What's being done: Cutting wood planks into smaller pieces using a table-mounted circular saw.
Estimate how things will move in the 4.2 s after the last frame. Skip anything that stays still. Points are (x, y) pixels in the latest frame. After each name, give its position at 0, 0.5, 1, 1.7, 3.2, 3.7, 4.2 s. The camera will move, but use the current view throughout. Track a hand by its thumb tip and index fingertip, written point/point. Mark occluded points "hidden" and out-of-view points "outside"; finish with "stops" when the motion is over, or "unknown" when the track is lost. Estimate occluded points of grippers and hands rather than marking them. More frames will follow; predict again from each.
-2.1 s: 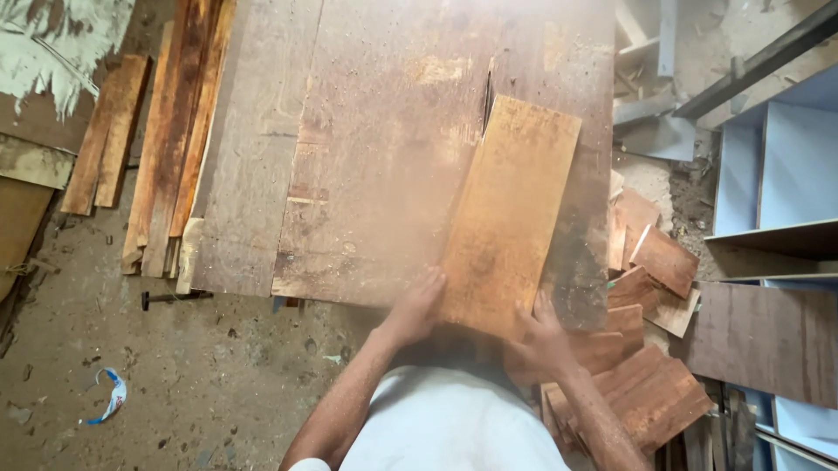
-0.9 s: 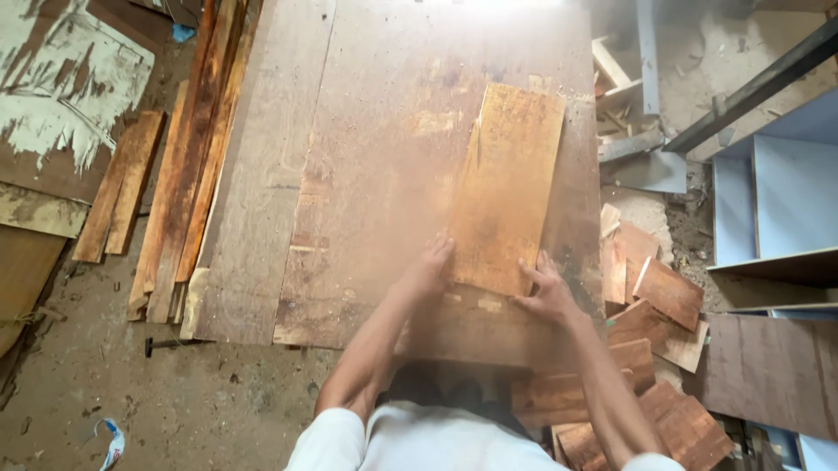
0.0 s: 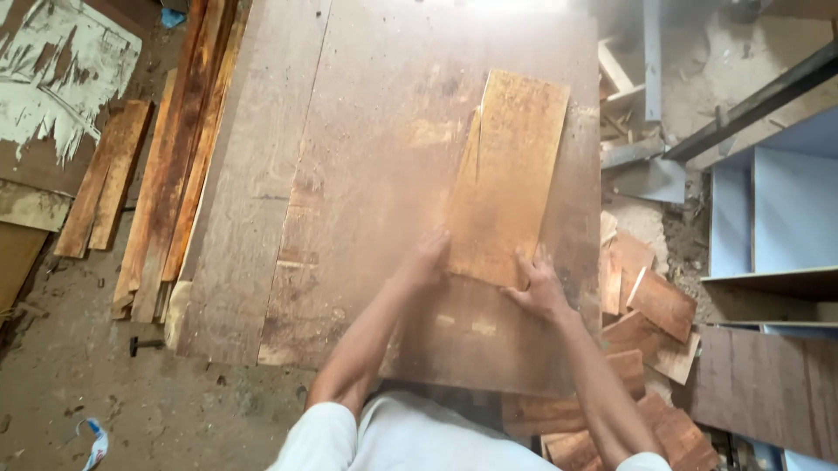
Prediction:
yellowish wooden plank: (508, 179) (514, 164) (516, 154) (510, 141) (283, 215) (311, 402) outside
yellowish wedge-shaped offcut: hidden (467, 175) (468, 167) (455, 158) hidden hidden hidden
left hand: (439, 264)/(447, 231) (444, 250)/(450, 225) (450, 240)/(455, 222) (438, 205)/(436, 193) (298, 259)/(314, 257) (294, 415)/(302, 408) outside
right hand: (503, 290)/(518, 247) (506, 276)/(523, 239) (509, 264)/(527, 227) (510, 244)/(520, 217) unknown

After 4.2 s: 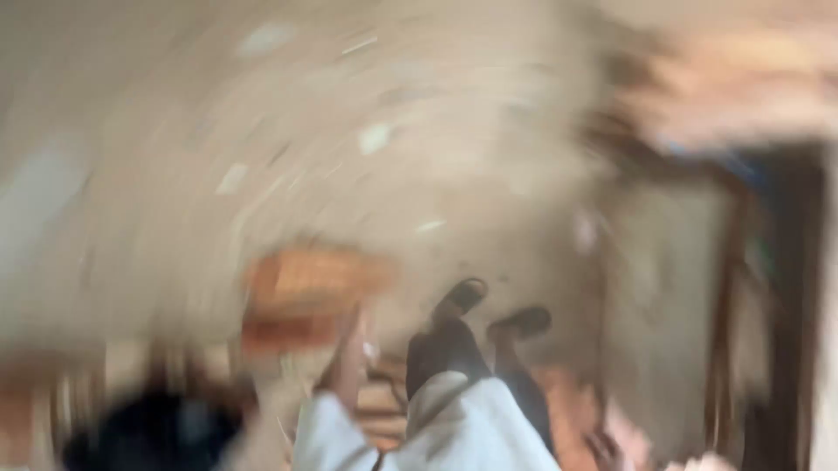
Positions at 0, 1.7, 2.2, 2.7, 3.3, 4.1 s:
right hand: (570, 463)/(578, 450) outside outside outside outside outside

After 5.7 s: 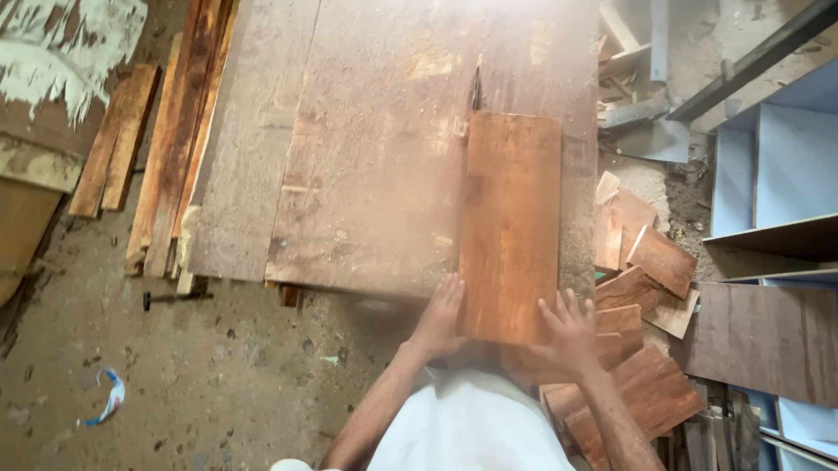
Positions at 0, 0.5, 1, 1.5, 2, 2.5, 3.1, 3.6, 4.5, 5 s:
reddish-brown wooden plank: (511, 229) (510, 218) (522, 213) (520, 211) (526, 200) (518, 197) (518, 183) (516, 174) (514, 151) (499, 151)
left hand: (463, 335)/(458, 281) (464, 317)/(457, 262) (466, 302)/(467, 254) (456, 298)/(459, 250) (461, 289)/(461, 239) (452, 280)/(458, 236) (458, 269)/(466, 230) (455, 260)/(463, 225) (451, 240)/(456, 226) (444, 231)/(446, 219)
right hand: (529, 346)/(542, 297) (525, 333)/(537, 286) (526, 321)/(547, 280) (515, 327)/(533, 286) (514, 318)/(532, 278) (512, 310)/(530, 269) (510, 291)/(530, 251) (511, 281)/(533, 245) (509, 254)/(530, 221) (503, 250)/(521, 216)

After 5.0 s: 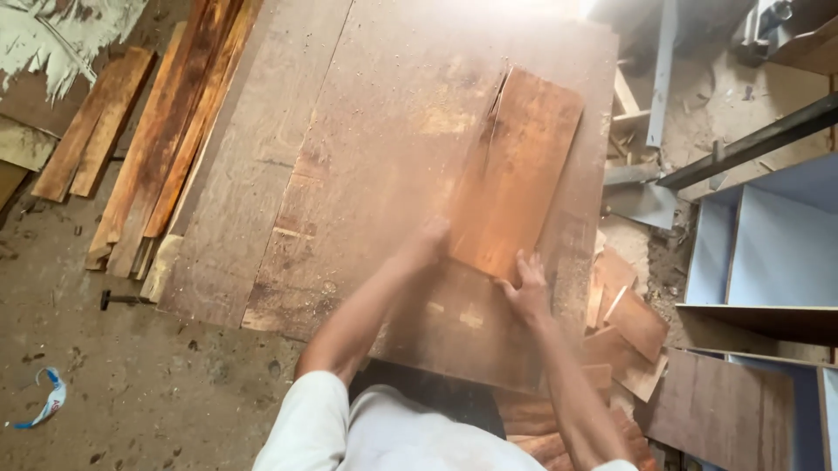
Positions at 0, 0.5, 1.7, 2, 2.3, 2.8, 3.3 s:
reddish-brown wooden plank: (515, 175) (525, 182) (525, 170) (534, 164) (541, 153) (552, 158) (551, 170)
reddish wedge-shaped offcut: hidden hidden hidden hidden (491, 159) (502, 160) (469, 130)
left hand: (441, 245)/(446, 233) (449, 271)/(453, 236) (446, 241)/(448, 234) (452, 226)/(456, 220) (458, 221)/(462, 215) (469, 224)/(470, 211) (407, 142)/(405, 122)
right hand: (497, 277)/(523, 246) (495, 288)/(523, 260) (498, 280)/(526, 249) (501, 271)/(531, 241) (507, 261)/(537, 233) (520, 258)/(543, 230) (529, 261)/(554, 231)

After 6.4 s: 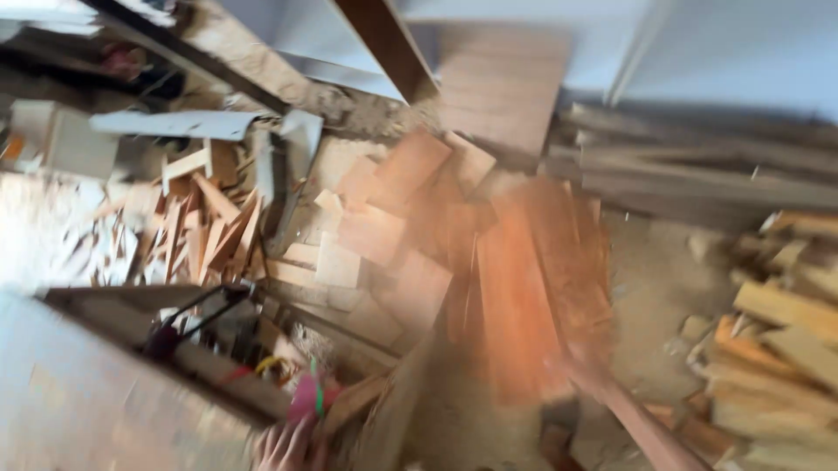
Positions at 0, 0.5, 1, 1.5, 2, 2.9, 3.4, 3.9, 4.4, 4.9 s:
reddish-brown wooden plank: (521, 307) (315, 380) (193, 391) (73, 432) (75, 418) (15, 400) (27, 406) (28, 406) (48, 404) (16, 402)
left hand: (320, 469)/(303, 440) (397, 452)/(374, 429) (98, 446)/(104, 435) outside outside outside outside outside outside outside
right hand: (549, 360)/(550, 355) (301, 446)/(258, 429) (300, 363)/(325, 347) (237, 437)/(166, 398) (247, 428)/(181, 398) (169, 426)/(117, 383) (185, 442)/(133, 399) (194, 439)/(142, 401) (221, 402)/(158, 379) (194, 395)/(136, 372)

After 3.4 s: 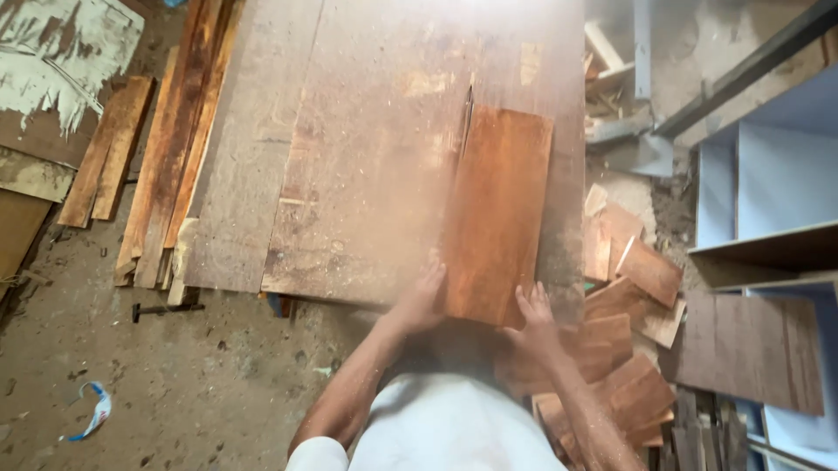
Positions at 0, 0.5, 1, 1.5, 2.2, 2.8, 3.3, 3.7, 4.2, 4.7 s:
reddish-brown wooden plank: (496, 216) (502, 222) (499, 227) (497, 207) (497, 187) (498, 189) (508, 189) (505, 196) (504, 183) (502, 182)
left hand: (441, 310)/(439, 266) (444, 317)/(443, 273) (458, 339)/(450, 286) (457, 314)/(451, 263) (457, 285)/(452, 241) (455, 296)/(449, 251) (449, 286)/(449, 243) (439, 289)/(440, 250) (434, 277)/(439, 239) (438, 275)/(442, 234)
right hand: (500, 332)/(520, 286) (506, 340)/(524, 296) (528, 343)/(537, 297) (527, 322)/(534, 277) (518, 294)/(526, 252) (516, 304)/(526, 263) (509, 306)/(521, 267) (501, 312)/(514, 276) (502, 303)/(510, 265) (501, 293)/(511, 256)

